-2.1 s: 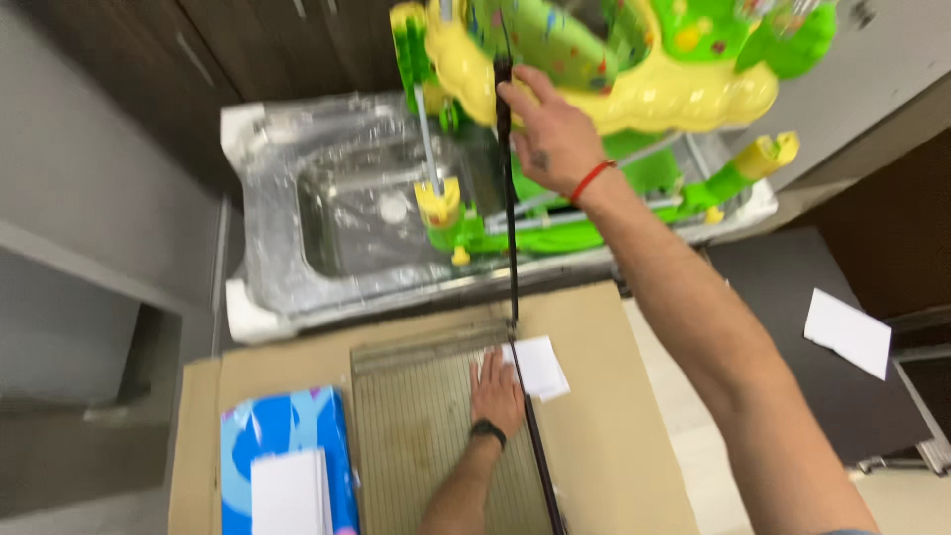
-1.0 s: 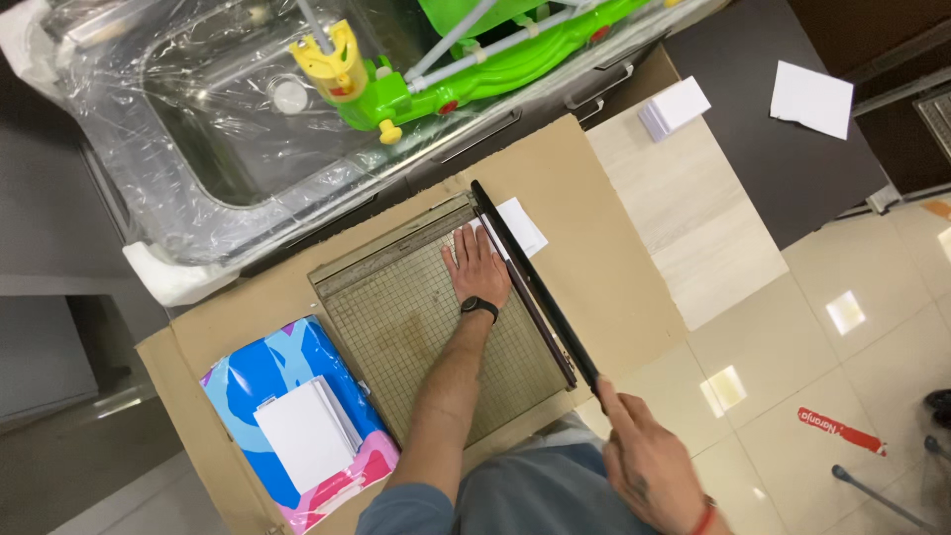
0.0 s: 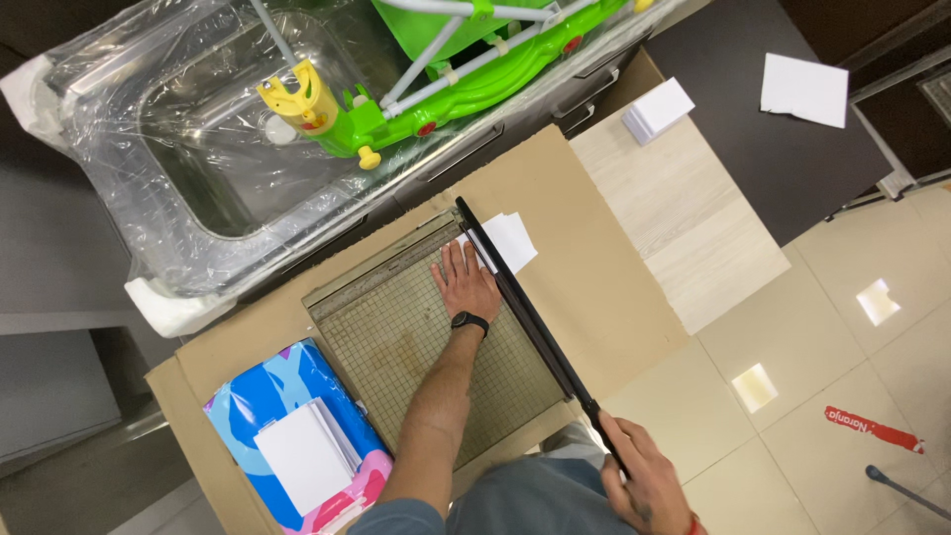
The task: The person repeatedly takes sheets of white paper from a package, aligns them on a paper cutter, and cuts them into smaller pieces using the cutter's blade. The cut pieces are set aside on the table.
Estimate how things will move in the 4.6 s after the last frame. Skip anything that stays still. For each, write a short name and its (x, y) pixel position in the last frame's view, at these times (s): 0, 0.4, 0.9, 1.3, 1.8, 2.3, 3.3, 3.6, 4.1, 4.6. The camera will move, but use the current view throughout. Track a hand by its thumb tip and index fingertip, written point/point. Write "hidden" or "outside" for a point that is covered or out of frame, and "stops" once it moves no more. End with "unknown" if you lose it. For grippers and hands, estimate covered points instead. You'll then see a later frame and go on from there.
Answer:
black paper cutter blade arm: (535, 322) (514, 228) (382, 36) (376, 35) (433, 139) stops
small batch of white paper: (499, 245) (488, 248) (470, 247) (473, 247) (491, 244) (506, 245) stops
left hand: (483, 266)/(466, 239) (483, 261)/(464, 235) (464, 263)/(452, 241) (456, 274)/(445, 248) (470, 270)/(458, 246) (485, 285)/(466, 267) (589, 415)/(575, 435) (484, 468)/(478, 489) outside outside
right hand: (607, 454)/(600, 412) (534, 257)/(577, 258) outside outside (502, 238)/(508, 236) (519, 253)/(540, 258) (549, 371)/(566, 375) (495, 428)/(515, 434) (343, 502)/(330, 493) (320, 491)/(311, 474)

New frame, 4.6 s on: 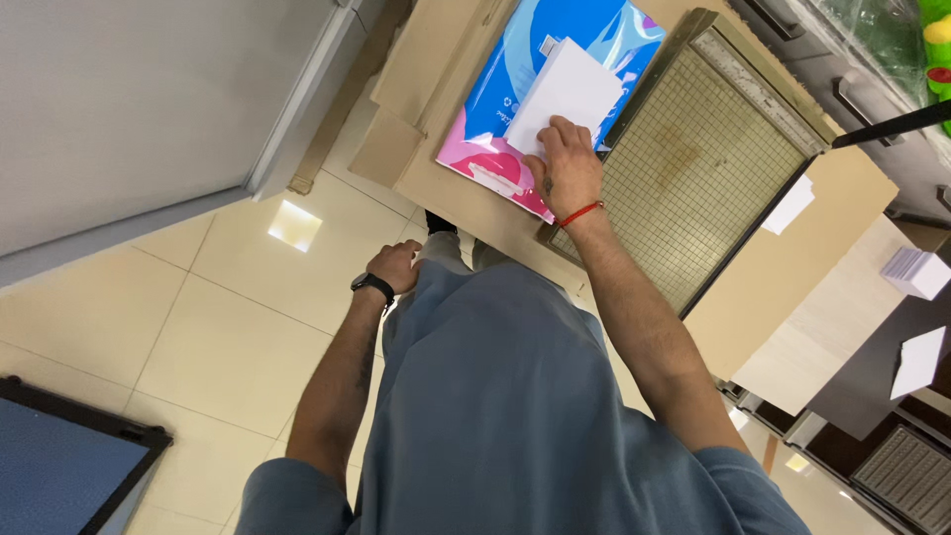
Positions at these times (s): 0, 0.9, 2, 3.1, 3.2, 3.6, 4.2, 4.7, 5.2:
small batch of white paper: hidden (565, 95) (566, 93) (563, 96) (563, 96) (568, 99) (672, 240) (656, 239) (650, 234)
left hand: (422, 262)/(420, 248) (422, 262)/(417, 250) (423, 261)/(418, 251) (423, 259)/(417, 251) (423, 260)/(417, 252) (418, 273)/(418, 269) (599, 214)/(622, 154) (619, 217)/(631, 215) (626, 215)/(636, 215)
right hand: (524, 156)/(541, 139) (535, 132)/(550, 105) (529, 131)/(549, 105) (527, 147)/(551, 117) (533, 146)/(552, 117) (550, 132)/(549, 119) (694, 246)/(696, 243) (673, 252)/(682, 241) (662, 242)/(664, 233)

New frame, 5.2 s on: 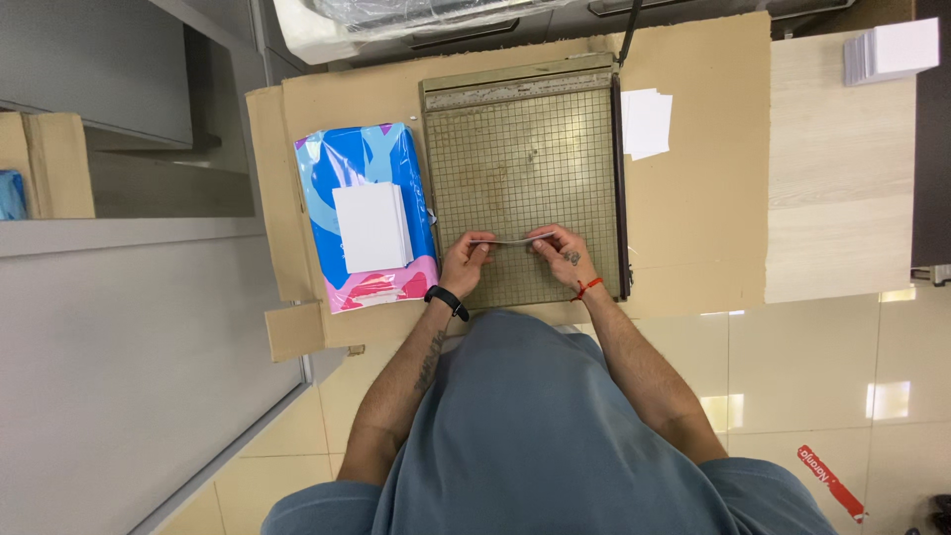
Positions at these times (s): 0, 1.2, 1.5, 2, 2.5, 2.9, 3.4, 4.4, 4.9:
small batch of white paper: (511, 241) (514, 272) (525, 235) (591, 211) (607, 138) (612, 128) stops
left hand: (485, 239)/(495, 233) (482, 267)/(482, 275) (502, 243)/(499, 249) (573, 216)/(555, 220) (576, 168)/(581, 140) (588, 156)/(585, 123) (589, 153)/(585, 119) stops
right hand: (530, 239)/(526, 230) (535, 285)/(535, 279) (589, 254)/(588, 254) (614, 223)/(613, 224) (631, 154)/(634, 159) (639, 144)/(643, 150) (627, 143)/(634, 148) (625, 167)/(625, 173) outside

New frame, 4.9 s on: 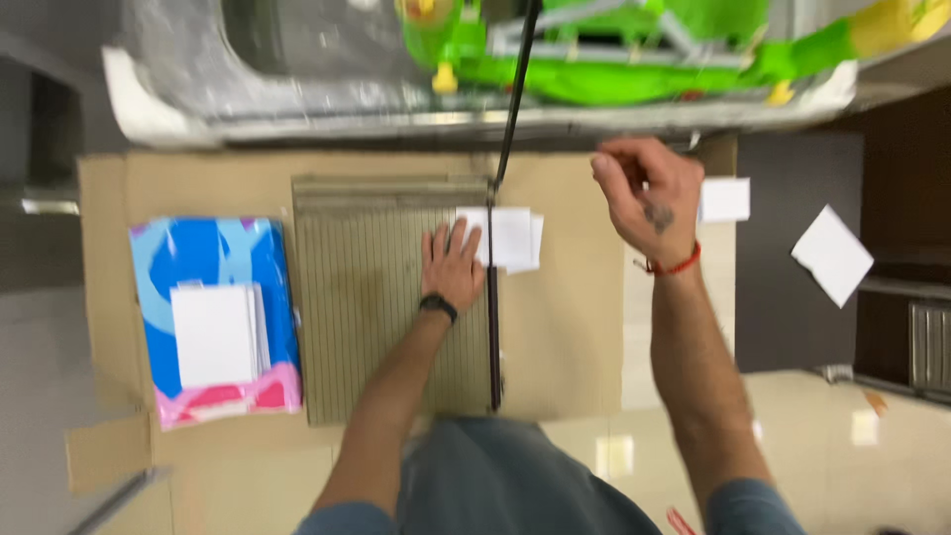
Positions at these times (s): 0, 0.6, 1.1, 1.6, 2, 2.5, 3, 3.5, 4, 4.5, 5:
black paper cutter blade arm: (522, 71) outside (535, 333) (503, 313) (495, 310) (512, 331) (577, 205) outside (522, 121) stops
small batch of white paper: (495, 236) (493, 230) (504, 237) (517, 242) (511, 247) (518, 241) (510, 239) (504, 236) (507, 228) (520, 243) (525, 239)
left hand: (478, 259)/(480, 227) (483, 253)/(485, 213) (489, 258)/(493, 220) (495, 259)/(495, 223) (492, 264)/(491, 228) (496, 258)/(494, 223) (496, 256)/(497, 221) (480, 259)/(491, 220) (479, 253)/(482, 221) (499, 259)/(497, 232) (490, 258)/(486, 233)
right hand: (597, 153)/(600, 147) outside (527, 464)/(552, 415) (496, 459)/(516, 421) (499, 432)/(514, 404) (529, 486)/(545, 453) (633, 227)/(696, 212) outside outside (523, 259)/(521, 260) (550, 289)/(552, 296)

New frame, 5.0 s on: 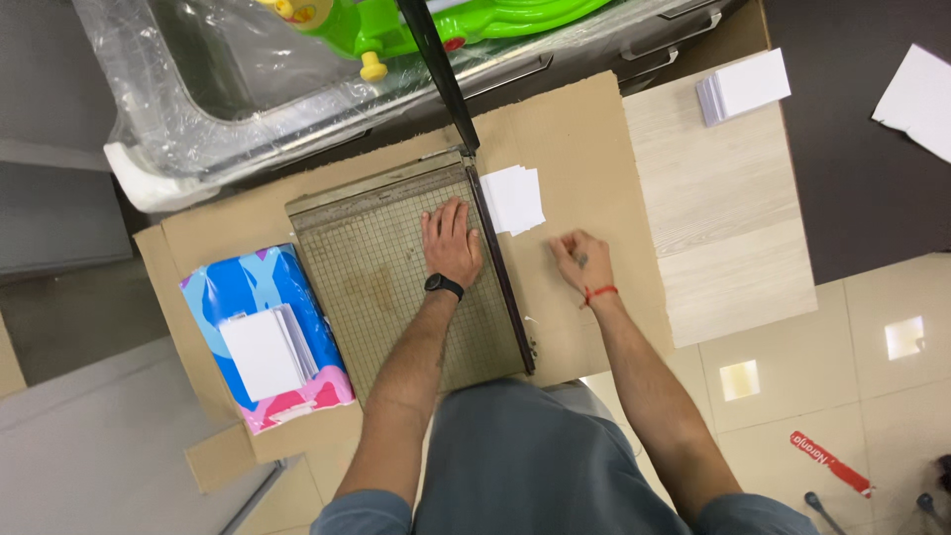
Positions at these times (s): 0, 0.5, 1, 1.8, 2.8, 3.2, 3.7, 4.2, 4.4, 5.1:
small batch of white paper: hidden hidden hidden hidden (241, 345) (247, 337) (254, 333) stops
left hand: (476, 224)/(466, 200) (509, 311)/(510, 312) (445, 367)/(452, 379) (372, 483)/(389, 488) (347, 479)/(348, 509) (349, 478)/(351, 508) (347, 470)/(349, 496) (270, 386)/(251, 380) (271, 375)/(255, 370) (272, 370)/(256, 374)
right hand: (551, 240)/(558, 246) (565, 335)/(566, 332) (486, 310)/(482, 307) (283, 377)/(274, 363) (267, 368)/(251, 352) (274, 372)/(262, 345) (281, 363)/(268, 342) (284, 349)/(264, 324) (285, 349)/(274, 326) (289, 364)/(281, 340)

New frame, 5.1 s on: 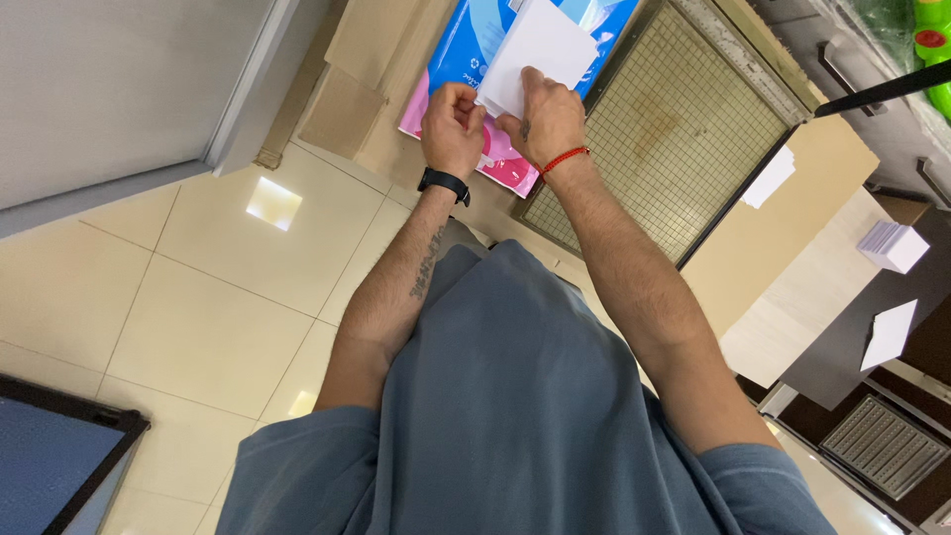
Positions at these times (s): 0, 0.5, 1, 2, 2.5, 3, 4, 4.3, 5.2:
small batch of white paper: (538, 56) (540, 54) (541, 54) (538, 68) (450, 118) (408, 145) (412, 144) (418, 146) (590, 227)
white paper sheet: hidden hidden hidden hidden (537, 63) (537, 63) (530, 59) (511, 77) (612, 231)
left hand: (481, 108)/(474, 96) (480, 108)/(485, 99) (484, 107)/(489, 91) (480, 106)/(493, 77) (442, 105)/(488, 95) (414, 130)/(442, 124) (421, 130)/(447, 126) (421, 128)/(454, 123) (570, 255)/(582, 245)
right hand: (497, 120)/(529, 94) (495, 111)/(526, 94) (497, 107)/(524, 92) (539, 76)/(544, 90) (483, 177)/(479, 162) (500, 124)/(508, 98) (507, 121)/(509, 115) (506, 132)/(502, 134) (609, 224)/(627, 200)

